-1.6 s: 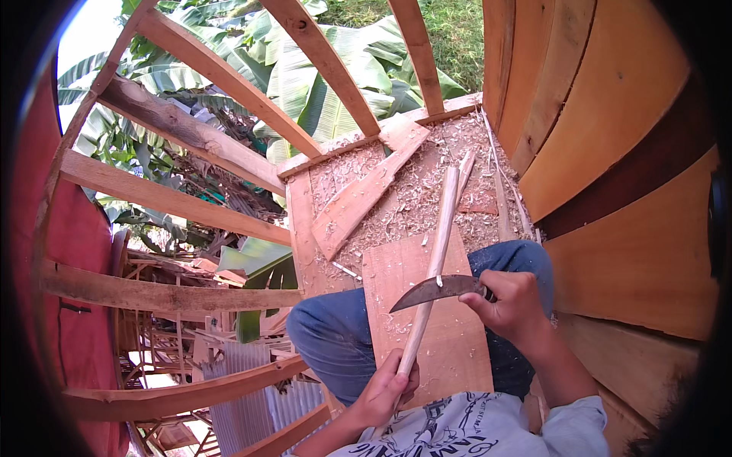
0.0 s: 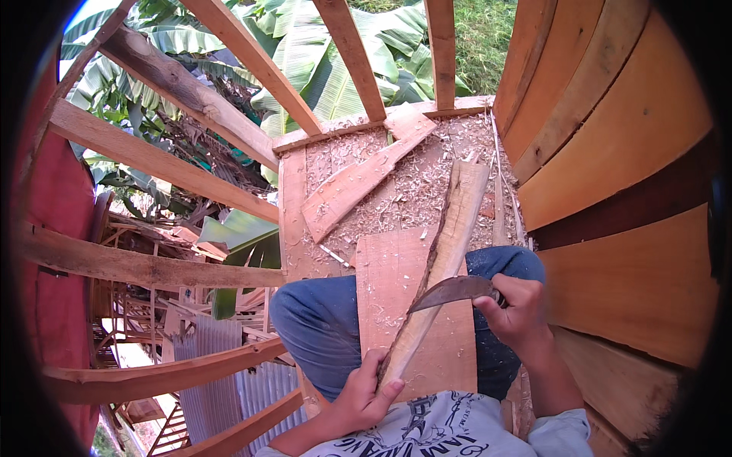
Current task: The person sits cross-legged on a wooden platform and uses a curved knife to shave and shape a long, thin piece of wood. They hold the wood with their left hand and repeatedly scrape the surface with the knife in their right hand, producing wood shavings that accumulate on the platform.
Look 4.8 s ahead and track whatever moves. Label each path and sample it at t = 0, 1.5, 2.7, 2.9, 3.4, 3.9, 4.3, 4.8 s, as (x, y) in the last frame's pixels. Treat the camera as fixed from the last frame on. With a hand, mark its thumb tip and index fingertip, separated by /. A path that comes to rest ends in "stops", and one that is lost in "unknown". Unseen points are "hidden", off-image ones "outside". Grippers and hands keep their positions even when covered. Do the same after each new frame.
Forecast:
long thin piece of wood with bark edge: (439, 278) (475, 282) (470, 281) (475, 282) (471, 278) (471, 280) (459, 282) (462, 278)
curved knife: (460, 289) (445, 350) (480, 302) (460, 340) (447, 347) (443, 351) (484, 269) (491, 261)
left hand: (402, 380)/(396, 357) (421, 383)/(416, 361) (423, 382)/(413, 357) (419, 387)/(411, 361) (420, 382)/(411, 358) (421, 382)/(415, 359) (421, 380)/(415, 359) (423, 376)/(418, 353)
right hand: (459, 312)/(495, 312) (457, 325)/(481, 315) (473, 319)/(508, 313) (460, 341)/(501, 327) (455, 334)/(490, 329) (456, 328)/(493, 323) (482, 287)/(508, 296) (487, 269)/(516, 279)

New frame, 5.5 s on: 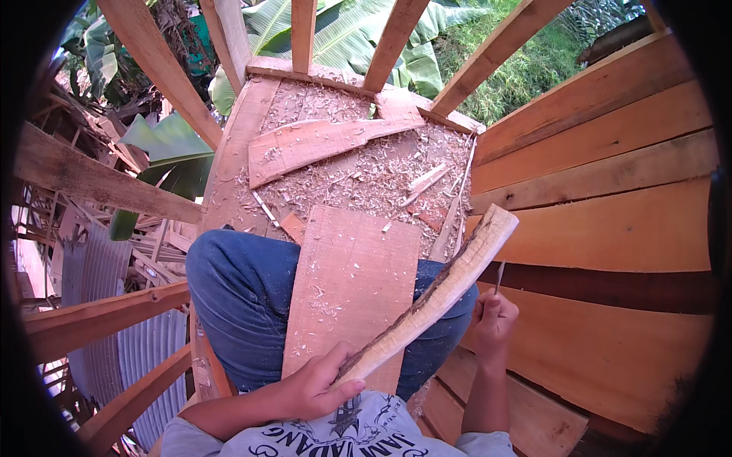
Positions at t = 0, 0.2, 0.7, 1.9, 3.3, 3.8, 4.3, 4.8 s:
long thin piece of wood with bark edge: (433, 302) (413, 299) (403, 297) (403, 302) (408, 296) (412, 298) (421, 296) (417, 289)
curved knife: (499, 278) (398, 331) (463, 284) (360, 355) (442, 285) (419, 309) (417, 317) (420, 295)
left hand: (364, 382)/(361, 360) (356, 377)/(354, 367) (349, 394)/(344, 374) (344, 392)/(342, 370) (351, 384)/(344, 368) (354, 388)/(350, 365) (362, 384)/(355, 361) (360, 378)/(351, 360)
right hand: (487, 296)/(476, 314) (403, 338)/(425, 340) (455, 306)/(459, 324) (378, 364)/(417, 358) (432, 312)/(454, 316) (421, 325)/(443, 324) (445, 307)/(455, 312) (420, 314)/(450, 312)

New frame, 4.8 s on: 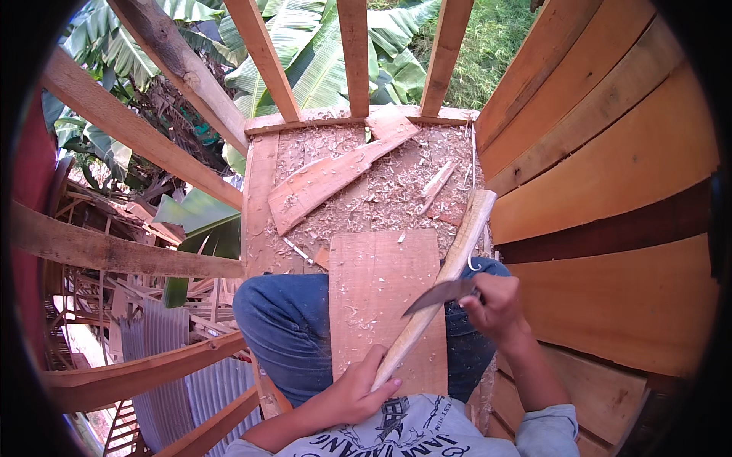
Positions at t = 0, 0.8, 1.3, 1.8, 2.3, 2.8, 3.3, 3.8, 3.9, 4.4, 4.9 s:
long thin piece of wood with bark edge: (441, 288) (351, 271) (328, 268) (333, 279) (334, 277) (331, 279) (337, 269) (345, 270) stops
curved knife: (444, 292) (475, 208) (433, 219) (358, 259) (448, 155) (423, 153) (361, 231) (431, 168) (370, 260) (375, 220) (453, 149)
left hand: (401, 381)/(392, 366) (325, 353)/(322, 344) (315, 332)/(312, 330) (309, 331)/(318, 332) (303, 328)/(319, 335) (307, 335)/(318, 336) (322, 334)/(318, 319) (328, 336)/(320, 319) (330, 335)/(321, 317) stops
right hand: (445, 310)/(479, 302) (466, 218)/(459, 238) (440, 236)/(451, 256) (365, 267)/(401, 258) (445, 175)/(462, 203) (423, 169)/(436, 201) (370, 244)/(407, 243) (431, 186)/(454, 206) (380, 263)/(417, 261) (382, 233)/(423, 231) (455, 169)/(478, 196)

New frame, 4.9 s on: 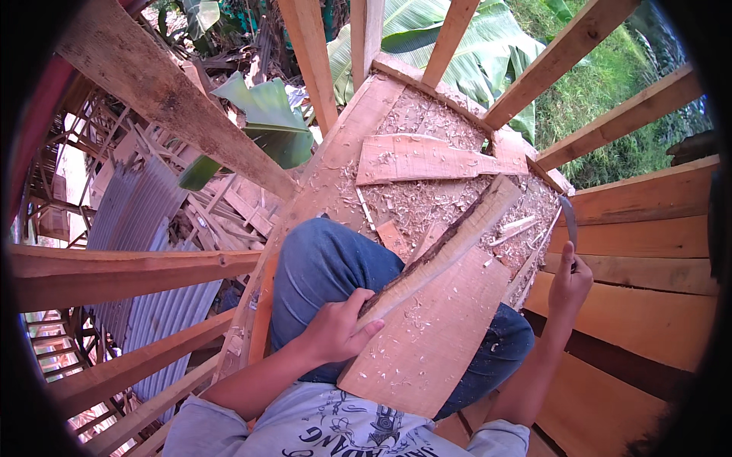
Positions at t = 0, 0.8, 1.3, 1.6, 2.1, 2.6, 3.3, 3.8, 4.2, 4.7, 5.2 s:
long thin piece of wood with bark edge: (428, 266) (429, 261) (423, 262) (412, 262) (417, 259) (408, 260) (396, 256) (396, 264) (395, 256) stops
curved knife: (571, 224) (431, 279) (467, 261) (472, 231) (419, 265) (448, 235) (430, 239) (409, 259) (461, 206) (407, 259) (546, 181)
left hand: (381, 323)/(371, 297) (375, 323)/(367, 297) (374, 323)/(366, 298) (374, 318)/(370, 295) (373, 320)/(369, 297) (372, 321)/(367, 296) (370, 326)/(365, 298) (370, 334)/(362, 299) stops
right hand: (565, 242)/(561, 271) (445, 293)/(473, 300) (474, 280)/(494, 290) (477, 247)/(505, 264) (447, 268)/(470, 279) (448, 262)/(466, 274) (445, 254)/(461, 261) (427, 269)/(449, 269) (453, 239)/(467, 246) (440, 253)/(460, 256) (516, 212)/(509, 227)

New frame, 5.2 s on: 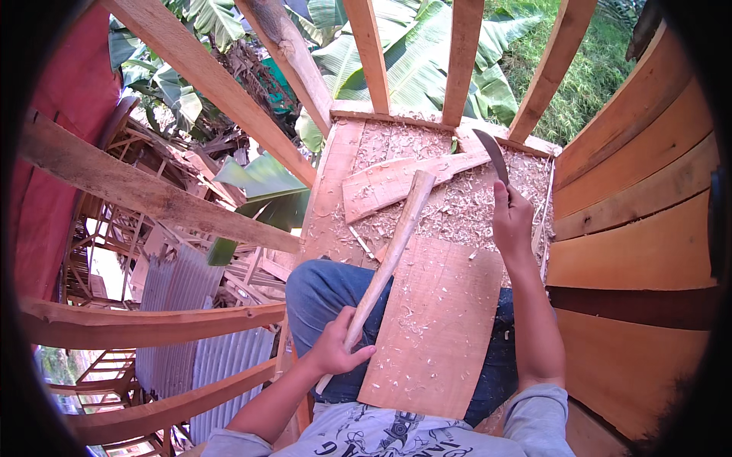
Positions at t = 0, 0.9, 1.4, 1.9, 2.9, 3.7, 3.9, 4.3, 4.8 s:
long thin piece of wood with bark edge: (383, 274) (383, 272) (385, 275) (382, 275) (376, 275) (388, 282) (390, 284) (424, 290) (449, 301)
curved knife: (495, 157) (426, 212) (436, 200) (428, 182) (489, 208) (499, 212) (503, 211) (515, 214) (501, 232)
left hand: (376, 351)/(364, 320) (374, 335)/(363, 315) (378, 339)/(365, 315) (381, 343)/(365, 315) (375, 336)/(363, 316) (380, 328)/(370, 311) (382, 321)/(376, 314) (426, 306)/(427, 313) (443, 328)/(437, 328)
right hand: (474, 199)/(479, 215) (435, 237)/(458, 240) (443, 218)/(464, 225) (445, 211)/(461, 219) (491, 227)/(494, 240) (498, 234)/(501, 250) (500, 233)/(501, 245) (510, 228)/(509, 241) (502, 241)/(503, 247)

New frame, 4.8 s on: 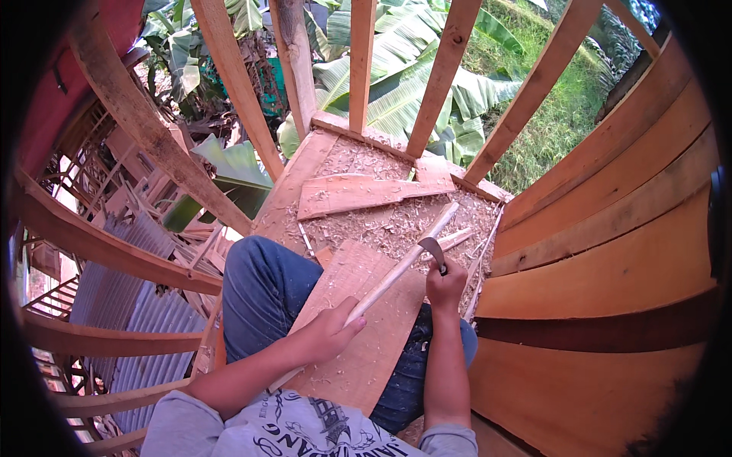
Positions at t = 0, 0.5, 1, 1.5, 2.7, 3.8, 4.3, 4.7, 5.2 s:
long thin piece of wood with bark edge: (372, 297) (405, 340) (367, 302) (420, 325) (383, 304) (390, 303) (381, 287) (361, 285) (353, 286)
curved knife: (435, 251) (475, 241) (425, 252) (468, 238) (429, 261) (455, 231) (446, 237) (413, 248) (404, 255)
left hand: (361, 320)/(357, 321) (374, 367)/(370, 363) (355, 326)/(357, 333) (375, 362)/(370, 361) (362, 347)/(357, 342) (355, 348)/(353, 351) (343, 338)/(344, 342) (337, 331)/(332, 332) (328, 335)/(323, 332)
right hand: (434, 259)/(435, 267) (465, 253)/(459, 263) (432, 260)/(434, 266) (460, 252)/(450, 265) (436, 263)/(435, 269) (451, 242)/(445, 264) (446, 245)/(432, 268) (418, 257)/(424, 270) (405, 264)/(422, 278)

